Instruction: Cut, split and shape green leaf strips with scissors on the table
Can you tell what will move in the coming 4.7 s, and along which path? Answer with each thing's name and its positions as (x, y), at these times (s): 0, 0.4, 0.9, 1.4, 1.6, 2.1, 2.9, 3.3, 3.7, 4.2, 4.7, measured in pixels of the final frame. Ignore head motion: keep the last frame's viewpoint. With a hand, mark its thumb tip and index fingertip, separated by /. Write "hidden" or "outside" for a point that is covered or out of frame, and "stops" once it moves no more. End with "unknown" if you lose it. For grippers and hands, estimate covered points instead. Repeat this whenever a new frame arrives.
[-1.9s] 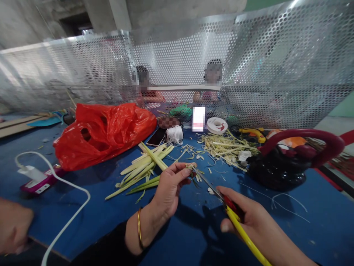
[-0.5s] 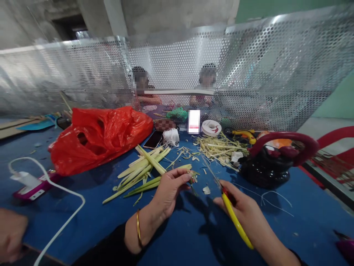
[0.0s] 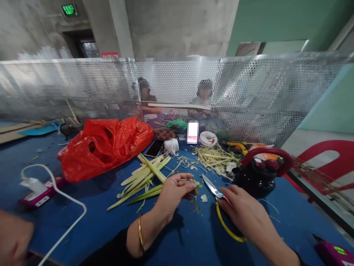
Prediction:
small woven leaf figure: (196, 187) (199, 181) (196, 182) (198, 183) (200, 186) (201, 187) (200, 188) (200, 191) (195, 179) (194, 180) (194, 183)
left hand: (199, 183)/(194, 177) (201, 178)/(196, 175) (197, 178)/(196, 179) (201, 185)/(200, 189) (202, 186)/(202, 194) (203, 188)/(202, 197) (198, 181)/(203, 193) (205, 191)/(205, 197) (198, 182)/(199, 185) (196, 181)/(195, 184) (195, 179)/(196, 182)
right hand: (221, 199)/(219, 195) (205, 181)/(204, 184) (205, 184)/(200, 184) (210, 174)/(208, 178) (202, 180)/(204, 187) (201, 179)/(204, 188) (201, 180)/(205, 191) (199, 181)/(206, 193) (202, 178)/(203, 182) (193, 193)/(198, 201) (195, 189)/(197, 198)

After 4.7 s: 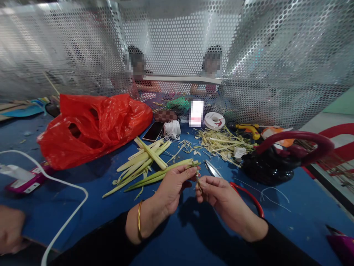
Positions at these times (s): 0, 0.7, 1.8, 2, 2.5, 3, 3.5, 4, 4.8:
small woven leaf figure: (197, 174) (197, 173) (196, 173) (197, 173) (196, 173) (197, 173) (198, 173) (198, 168) (207, 168)
left hand: (199, 168)/(199, 171) (199, 169)/(198, 174) (197, 168)/(196, 172) (198, 168)/(196, 172) (197, 168)/(195, 172) (197, 168)/(196, 173) (200, 170)/(198, 175) (203, 176)/(198, 180) (207, 183)/(205, 186)
right hand: (199, 181)/(201, 189) (198, 181)/(200, 188) (199, 185)/(199, 186) (201, 182)/(200, 187) (200, 184)/(198, 188) (199, 182)/(200, 189) (198, 181)/(200, 187) (202, 179)/(205, 186) (203, 172)/(206, 180)

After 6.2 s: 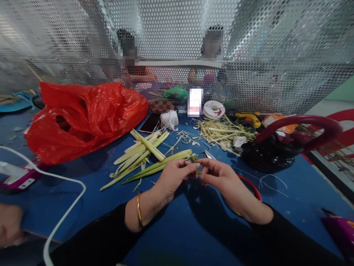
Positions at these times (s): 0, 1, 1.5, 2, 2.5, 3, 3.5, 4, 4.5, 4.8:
small woven leaf figure: (195, 161) (195, 161) (195, 161) (195, 160) (196, 161) (200, 162) (203, 161) stops
left hand: (201, 164)/(197, 172) (201, 166)/(195, 171) (200, 165)/(196, 170) (199, 165)/(195, 170) (199, 167)/(196, 172) (198, 172)/(206, 176) (197, 173)/(200, 169) (192, 172)/(197, 161) (200, 171)/(200, 169) (201, 171)/(201, 169)
right hand: (197, 175)/(195, 166) (202, 166)/(206, 174) (195, 170)/(199, 176) (197, 170)/(204, 175) (197, 169)/(199, 169) (198, 166)/(202, 172) (200, 164)/(204, 171) (198, 171)/(200, 171) (199, 168)/(202, 169) (200, 166)/(204, 169)

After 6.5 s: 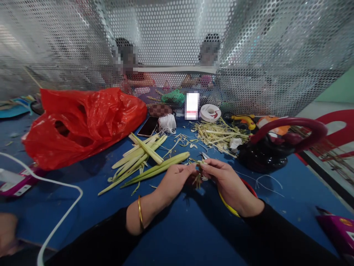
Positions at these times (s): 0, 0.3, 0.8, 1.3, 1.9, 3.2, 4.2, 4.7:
small woven leaf figure: (199, 171) (196, 165) (192, 167) (193, 165) (195, 170) (180, 148) (195, 160) (196, 164)
left hand: (200, 167)/(204, 181) (201, 171)/(202, 174) (196, 164)/(195, 167) (198, 166)/(198, 169) (200, 168)/(200, 174) (147, 137)/(179, 135) (169, 145)/(195, 148) (165, 144)/(185, 144)
right hand: (200, 165)/(202, 169) (199, 163)/(196, 166) (190, 176)/(193, 184) (201, 162)/(198, 166) (199, 166)/(199, 166) (212, 151)/(207, 156) (193, 165)/(196, 171) (192, 169)/(197, 173)

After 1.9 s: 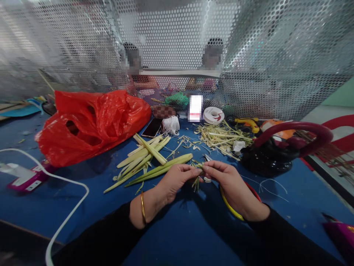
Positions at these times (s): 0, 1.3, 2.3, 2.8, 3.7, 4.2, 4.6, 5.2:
small woven leaf figure: (198, 171) (184, 149) (199, 161) (200, 165) hidden hidden hidden hidden
broad pale green leaf husk: (152, 150) (152, 150) (152, 150) (152, 150) (152, 150) (152, 150) (166, 159) (196, 178)
left hand: (203, 169)/(203, 175) (152, 138)/(183, 137) (173, 146)/(199, 150) (169, 145)/(189, 146) (182, 153)/(189, 158) (185, 160)/(186, 163) unknown
right hand: (202, 167)/(202, 167) (216, 153)/(210, 157) (197, 166)/(200, 172) (195, 170)/(200, 174) (193, 188)/(191, 191) (194, 192)/(192, 194) (193, 192)/(192, 193) (199, 181)/(199, 176)

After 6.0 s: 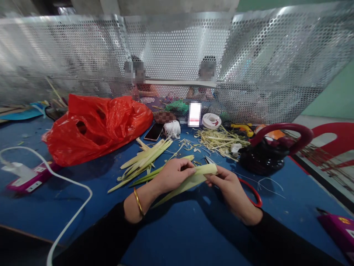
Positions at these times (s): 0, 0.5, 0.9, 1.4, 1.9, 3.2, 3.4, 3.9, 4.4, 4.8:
broad pale green leaf husk: (192, 179) (192, 179) (197, 178) (200, 183) (201, 187) (210, 192) (217, 184) (233, 179) (223, 152) (201, 170)
thin pale green inner leaf shoot: hidden hidden hidden hidden hidden (188, 154) (180, 149) (153, 138) hidden hidden
left hand: (195, 170)/(196, 176) (192, 166)/(196, 164) (195, 167)/(200, 163) (198, 168)/(200, 166) (203, 182)/(195, 181) (183, 159)/(184, 160) (175, 153)/(177, 154) (151, 141)/(151, 141) (177, 148)/(173, 172) (197, 159)/(203, 171)
right hand: (205, 174)/(203, 173) (208, 175)/(204, 169) (206, 177)/(201, 170) (207, 173)/(204, 172) (204, 176)/(200, 172) (216, 178)/(214, 174) (225, 171)/(222, 165) (244, 155)/(242, 154) (231, 154)/(234, 153) (209, 184)/(197, 176)

